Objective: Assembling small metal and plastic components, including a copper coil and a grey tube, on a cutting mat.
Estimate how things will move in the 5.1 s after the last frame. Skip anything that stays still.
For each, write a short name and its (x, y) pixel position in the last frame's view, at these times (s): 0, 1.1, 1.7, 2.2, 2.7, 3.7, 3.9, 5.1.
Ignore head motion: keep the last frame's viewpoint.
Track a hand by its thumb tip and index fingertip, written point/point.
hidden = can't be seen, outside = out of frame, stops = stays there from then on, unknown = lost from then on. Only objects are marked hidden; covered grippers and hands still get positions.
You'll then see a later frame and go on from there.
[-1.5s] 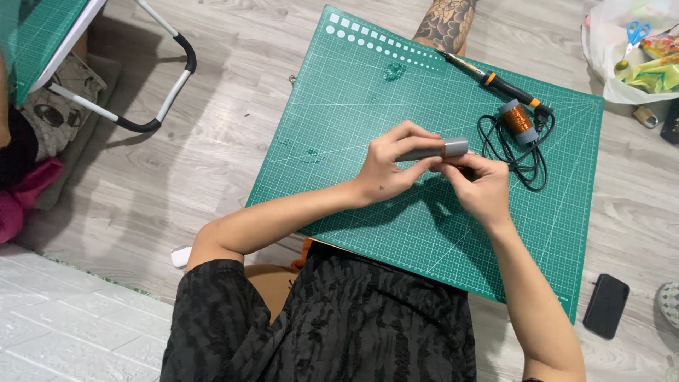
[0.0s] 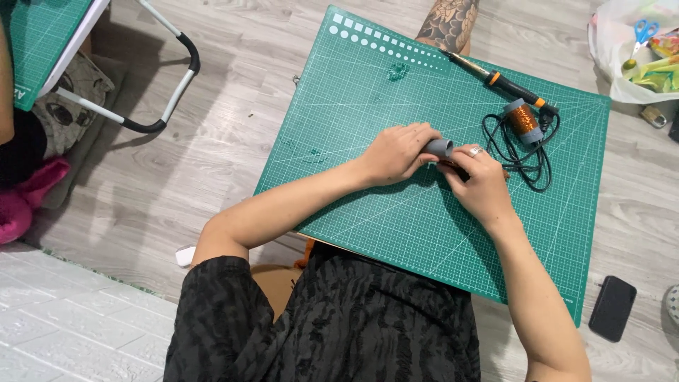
grey plastic tube: (435, 147) (428, 136) (406, 104) (389, 87) (377, 79) (315, 44) (305, 41) (429, 146)
metal rotor with copper coil: (467, 170) (467, 166) (468, 166) (468, 168) (481, 165) (478, 170) (478, 173) (503, 178)
left hand: (437, 157)/(438, 137) (436, 143)/(433, 138) (422, 109)/(412, 106) (404, 85)/(396, 88) (395, 80)/(384, 75) (329, 34)/(320, 37) (319, 31)/(310, 33) (441, 150)/(441, 145)
right hand: (444, 165)/(445, 162) (446, 158)/(445, 157) (447, 161)/(447, 156) (447, 164)/(452, 157) (457, 165)/(470, 154) (457, 172)/(461, 154) (455, 182)/(457, 150) (444, 164)/(451, 148)

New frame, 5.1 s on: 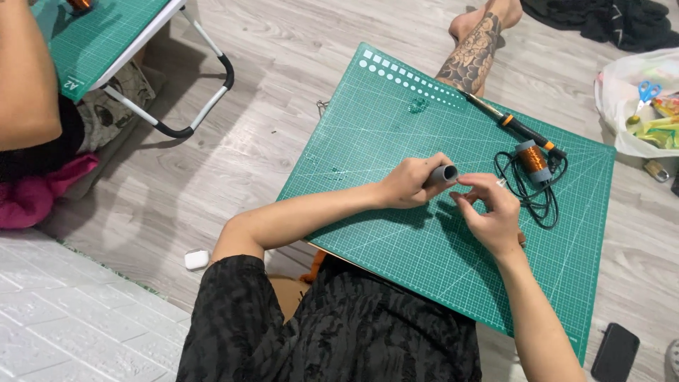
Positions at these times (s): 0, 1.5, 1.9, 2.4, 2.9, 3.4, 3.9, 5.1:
grey plastic tube: (440, 175) (441, 190) (440, 177) (442, 164) (444, 164) (442, 164) (442, 165) (436, 183)
left hand: (451, 180)/(451, 175) (451, 200)/(453, 184) (456, 185)/(449, 180) (451, 170)/(452, 164) (447, 170)/(457, 162) (441, 162)/(441, 166) (443, 162)/(442, 163) (437, 188)/(441, 181)
right hand: (453, 193)/(461, 179) (450, 196)/(447, 196) (454, 196)/(444, 191) (461, 190)/(447, 183) (466, 190)/(453, 182) (464, 191)/(450, 181) (462, 191)/(446, 185) (453, 196)/(447, 195)

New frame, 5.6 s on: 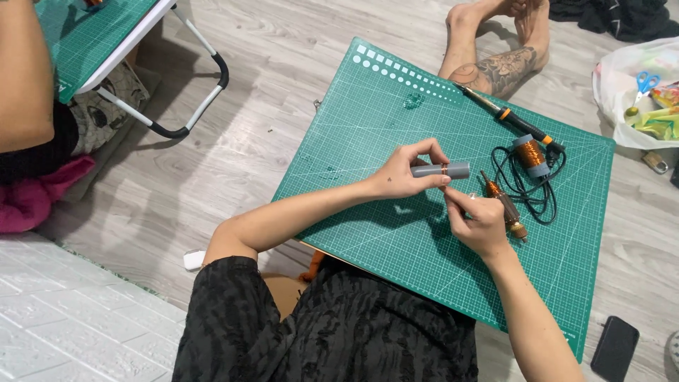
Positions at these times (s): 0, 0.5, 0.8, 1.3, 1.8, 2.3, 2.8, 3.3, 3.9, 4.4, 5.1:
grey plastic tube: (439, 170) (436, 208) (430, 196) (441, 173) (441, 203) (437, 170) (436, 206) (440, 173) (443, 174) (441, 180) (441, 170)
left hand: (447, 177)/(448, 160) (435, 219)/(444, 206) (436, 206)/(441, 194) (443, 179)/(448, 163) (438, 212)/(447, 188) (443, 178)/(446, 162) (434, 222)/(440, 201) (442, 186)/(450, 166) (447, 178)/(449, 166) (451, 192)/(446, 176) (448, 171)/(455, 169)
right hand: (451, 196)/(441, 192) (463, 186)/(455, 188) (453, 190)/(448, 190) (459, 189)/(445, 179) (455, 193)/(448, 192) (450, 189)/(446, 188) (451, 190)/(452, 191) (450, 188)/(446, 184) (454, 188)/(453, 189) (451, 188)/(450, 193) (458, 180)/(453, 180)

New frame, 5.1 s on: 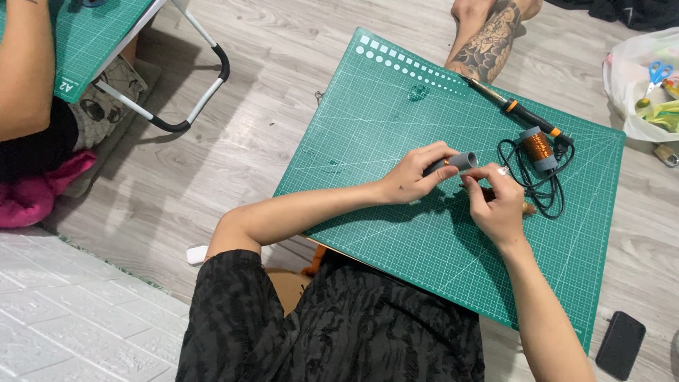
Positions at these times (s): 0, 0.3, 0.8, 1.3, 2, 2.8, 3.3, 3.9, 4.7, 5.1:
grey plastic tube: (450, 164) (438, 136) (408, 106) (342, 62) (450, 153) (446, 157) (450, 165) (448, 192) (448, 163) (451, 164)
metal rotor with copper coil: (496, 198) (493, 193) (510, 173) (501, 178) (499, 189) stops
left hand: (457, 166)/(465, 164) (445, 137)/(448, 147) (408, 100)/(418, 112) (339, 57)/(355, 61) (456, 157)/(455, 155) (453, 160)/(452, 159) (457, 166)/(458, 168) (450, 202)/(460, 179) (458, 171)/(457, 152) (459, 172)/(462, 153)
right hand: (467, 174)/(462, 175) (460, 179)/(459, 175) (480, 173)/(486, 155) (479, 181)/(486, 156) (446, 189)/(473, 162) (461, 185)/(450, 179) (471, 177)/(458, 173) (468, 181)/(465, 182) (470, 179)/(456, 163) (475, 180)/(457, 177)

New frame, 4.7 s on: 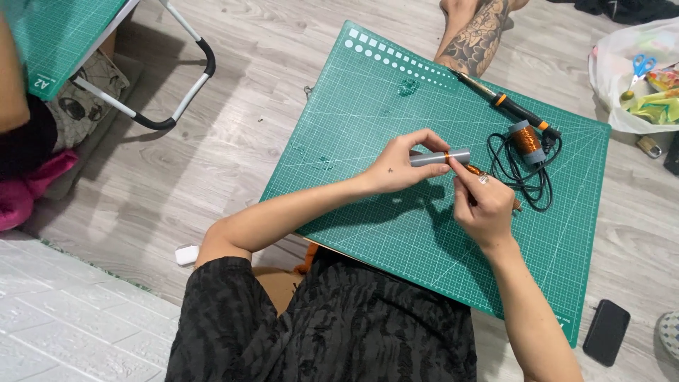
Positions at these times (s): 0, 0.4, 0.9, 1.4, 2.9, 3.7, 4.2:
grey plastic tube: (439, 158) (443, 160) (433, 193) (444, 159) (423, 183) (421, 181) (420, 188)
left hand: (449, 167)/(448, 147) (450, 167)/(454, 149) (432, 203)/(448, 183) (448, 167)/(454, 147) (441, 156)/(439, 157) (421, 189)/(425, 176) (419, 193)/(430, 188)
right hand: (461, 175)/(447, 159) (466, 175)/(448, 172) (455, 177)/(459, 182) (458, 176)/(449, 176) (437, 183)/(434, 180) (453, 174)/(454, 164) (443, 181)/(443, 175)

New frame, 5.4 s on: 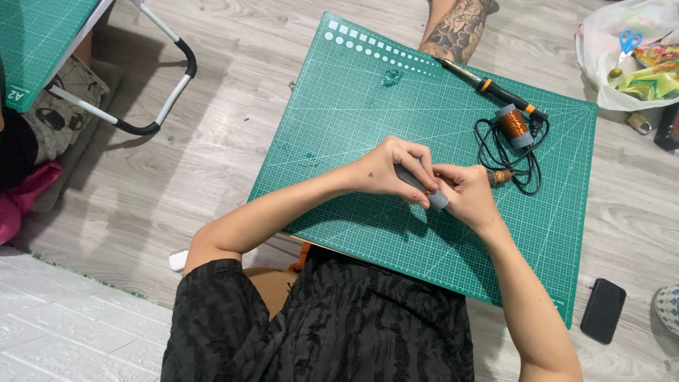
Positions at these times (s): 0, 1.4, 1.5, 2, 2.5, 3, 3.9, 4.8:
grey plastic tube: (422, 188) (426, 150) (428, 152) (427, 152) (427, 157) (430, 151) (428, 159) (425, 162)
metal rotor with copper coil: (473, 179) (473, 179) (473, 179) (473, 179) (473, 179) (473, 179) (473, 179) (461, 170)
left hand: (428, 209)/(437, 189) (429, 150)/(435, 135) (429, 147)/(438, 138) (436, 158)/(438, 146) (443, 172)/(443, 152) (435, 158)/(439, 142) (434, 163)/(440, 149) (427, 169)/(432, 152)
right hand: (433, 180)/(424, 173) (438, 166)/(434, 163) (438, 164)/(435, 163) (432, 163)/(440, 140) (431, 165)/(439, 138) (441, 162)/(442, 143) (430, 169)/(435, 140) (437, 164)/(438, 160)

